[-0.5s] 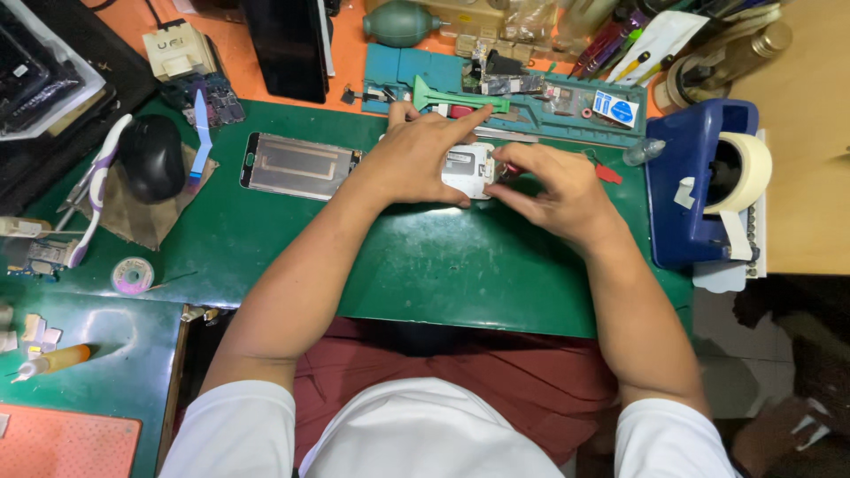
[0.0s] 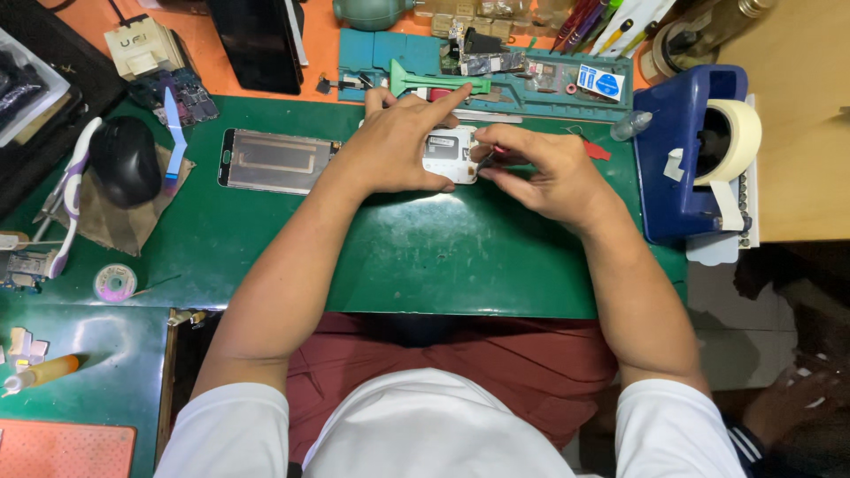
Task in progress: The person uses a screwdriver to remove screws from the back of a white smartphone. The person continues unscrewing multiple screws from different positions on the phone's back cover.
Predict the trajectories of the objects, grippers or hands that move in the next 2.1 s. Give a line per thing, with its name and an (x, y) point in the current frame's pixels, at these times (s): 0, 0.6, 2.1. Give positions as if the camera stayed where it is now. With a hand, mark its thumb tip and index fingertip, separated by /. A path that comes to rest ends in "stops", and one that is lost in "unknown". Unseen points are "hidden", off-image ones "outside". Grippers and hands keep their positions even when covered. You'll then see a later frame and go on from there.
left hand: (452, 194)/(469, 87) (484, 167)/(487, 75) (487, 176)/(483, 69)
right hand: (483, 173)/(480, 138) (479, 166)/(482, 120) (492, 159)/(483, 124)

